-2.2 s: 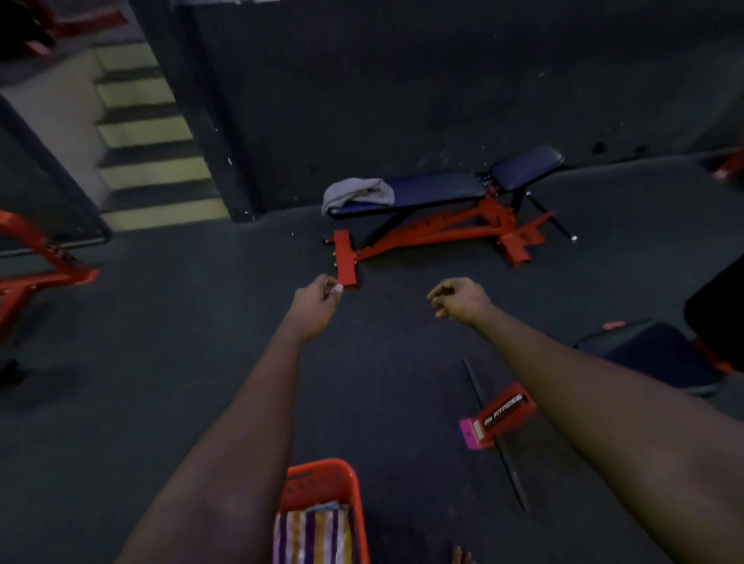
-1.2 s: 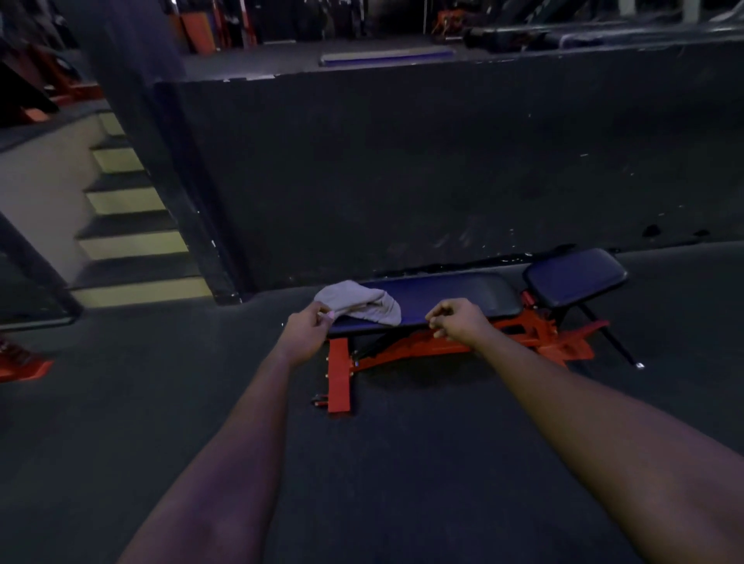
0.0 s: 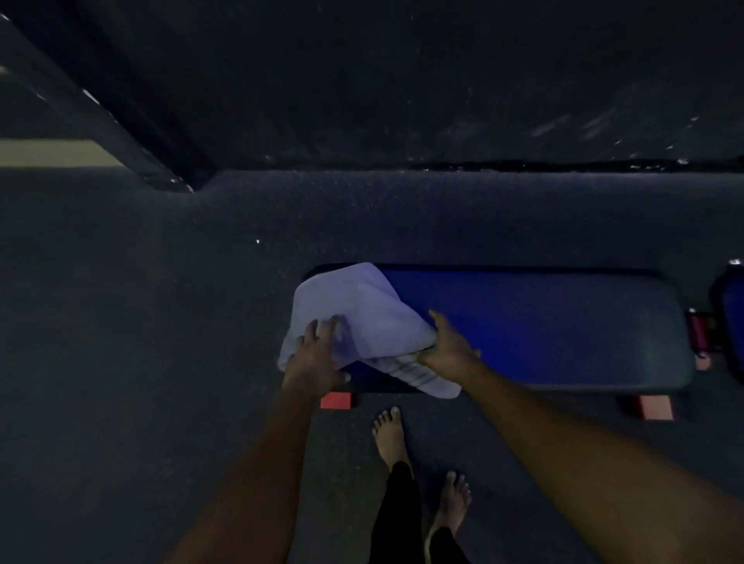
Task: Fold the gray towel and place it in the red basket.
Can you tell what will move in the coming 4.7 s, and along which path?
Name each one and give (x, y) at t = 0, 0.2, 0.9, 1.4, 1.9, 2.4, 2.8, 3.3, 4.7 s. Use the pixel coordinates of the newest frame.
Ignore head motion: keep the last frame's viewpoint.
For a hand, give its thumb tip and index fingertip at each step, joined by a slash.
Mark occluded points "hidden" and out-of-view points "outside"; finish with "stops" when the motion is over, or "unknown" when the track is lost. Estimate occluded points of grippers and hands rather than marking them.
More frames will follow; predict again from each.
gray towel: (363, 323) (363, 325) (449, 238) (653, 6) (713, 57) (549, 205) (564, 223) (517, 173) outside
left hand: (349, 377)/(332, 316) (332, 348)/(329, 332) (457, 230)/(415, 209) outside unknown
right hand: (411, 353)/(432, 313) (421, 333)/(420, 333) (454, 120)/(459, 100) outside unknown

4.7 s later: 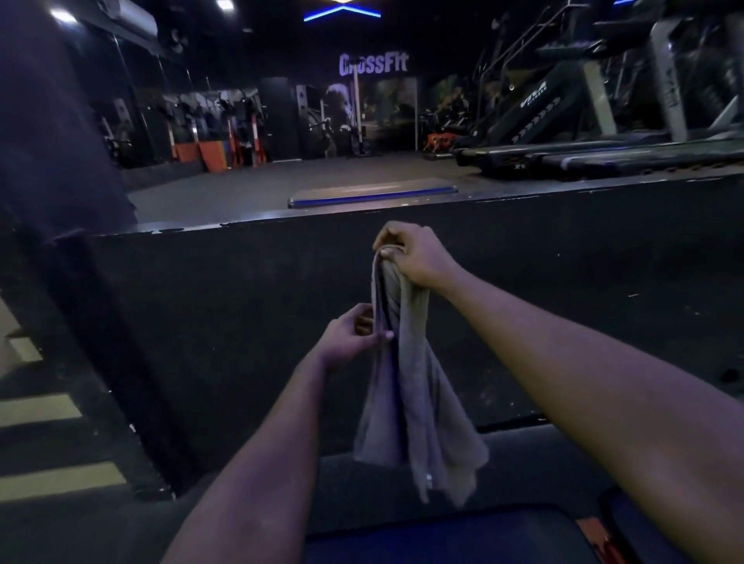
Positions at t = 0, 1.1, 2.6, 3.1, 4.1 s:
gray towel: (412, 384) (380, 372) (340, 433) (323, 516) outside
left hand: (392, 337)/(380, 318) (269, 303)/(259, 292) (263, 363)/(275, 361) (266, 539)/(264, 548) outside
right hand: (387, 251)/(377, 248) (445, 292)/(458, 289) (383, 332)/(371, 333) (375, 465)/(369, 479) outside

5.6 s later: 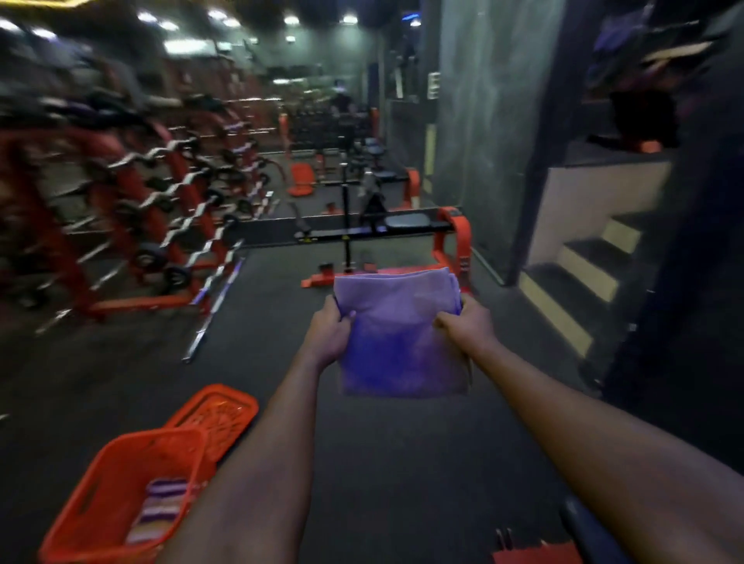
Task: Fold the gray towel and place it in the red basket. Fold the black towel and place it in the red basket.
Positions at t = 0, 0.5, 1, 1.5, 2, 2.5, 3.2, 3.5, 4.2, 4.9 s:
gray towel: (400, 333) (184, 361) (84, 394) (113, 458) (145, 470) (145, 470) hidden hidden hidden hidden
left hand: (350, 314)/(345, 307) (105, 358)/(93, 353) (15, 387)/outside (46, 456)/(28, 476) (51, 449)/(42, 464) (4, 342)/outside (199, 215)/(198, 218) (266, 192)/(266, 194) (340, 171)/(340, 173) (371, 178)/(367, 178)
right hand: (440, 322)/(439, 312) (204, 333)/(202, 322) (100, 344)/(102, 339) (103, 402)/(102, 398) (100, 407)/(108, 409) (68, 319)/(66, 318) (246, 212)/(244, 213) (303, 193)/(300, 193) (361, 174)/(362, 175) (379, 179)/(377, 178)

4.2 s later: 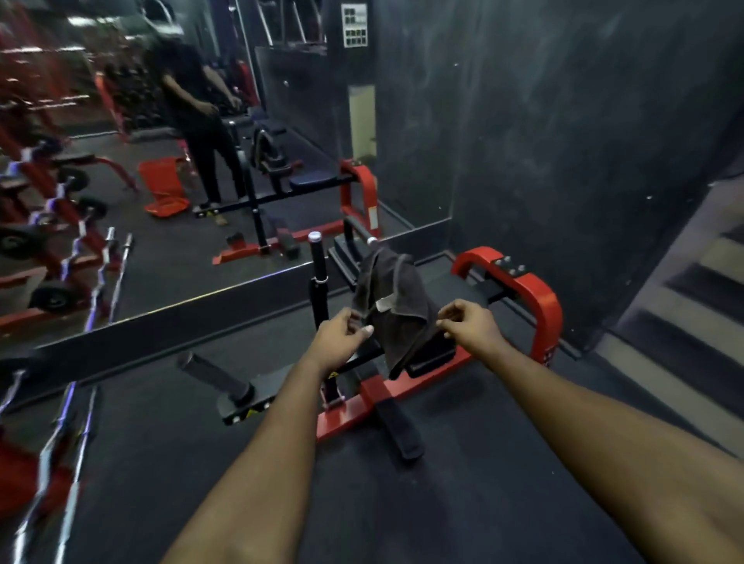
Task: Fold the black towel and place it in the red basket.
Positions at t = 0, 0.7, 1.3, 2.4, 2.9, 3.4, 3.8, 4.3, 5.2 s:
black towel: (395, 305) (408, 307) (428, 299) (405, 313) (422, 288) (468, 295) (547, 406) (729, 522) outside
left hand: (371, 327)/(362, 324) (404, 274)/(396, 277) (439, 276)/(435, 281) (421, 331)/(417, 330) (431, 286)/(437, 285) (517, 248)/(491, 225) (685, 412)/(690, 429) outside outside
right hand: (439, 324)/(441, 322) (414, 265)/(403, 258) (446, 240)/(434, 244) (412, 254)/(418, 251) (471, 287)/(437, 280) (473, 214)/(464, 214) (477, 208)/(475, 207) (577, 302)/(577, 302) outside

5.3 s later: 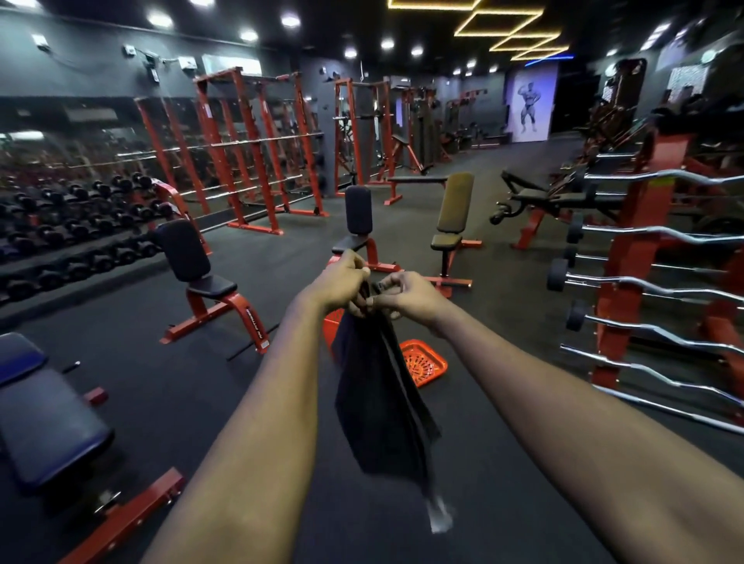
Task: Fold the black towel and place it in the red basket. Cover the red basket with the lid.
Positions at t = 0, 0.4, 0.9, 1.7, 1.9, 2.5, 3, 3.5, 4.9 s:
black towel: (381, 398) (383, 348) (390, 367) (403, 391) (405, 366) (359, 316) (335, 286) (339, 275) (348, 333)
left hand: (365, 270)/(365, 270) (349, 359)/(353, 334) (320, 300)/(318, 296) (362, 351)/(349, 318) (347, 329)/(340, 314) (300, 271)/(304, 266) (287, 235)/(288, 234) (298, 226)/(300, 225) (374, 280)/(375, 282)
right hand: (370, 305)/(376, 296) (385, 257)/(381, 262) (455, 274)/(454, 282) (444, 322)/(440, 310) (456, 320)/(437, 316) (363, 276)/(368, 267) (339, 245)/(343, 242) (338, 230)/(343, 228) (392, 296)/(392, 297)

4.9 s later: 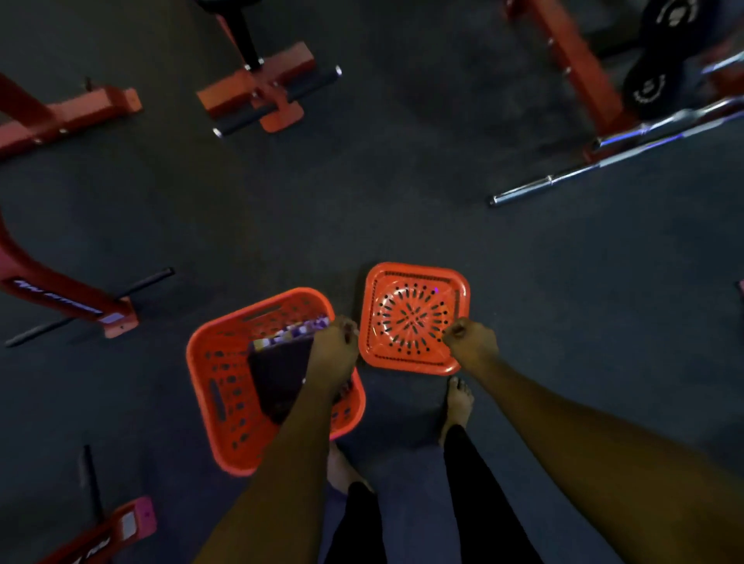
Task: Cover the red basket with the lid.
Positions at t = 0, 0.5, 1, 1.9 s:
red perforated basket lid: (414, 319) (414, 319) (402, 281) (293, 367)
left hand: (349, 333)/(353, 333) (428, 335)/(430, 338) (415, 306)/(407, 300) (229, 401)/(219, 406)

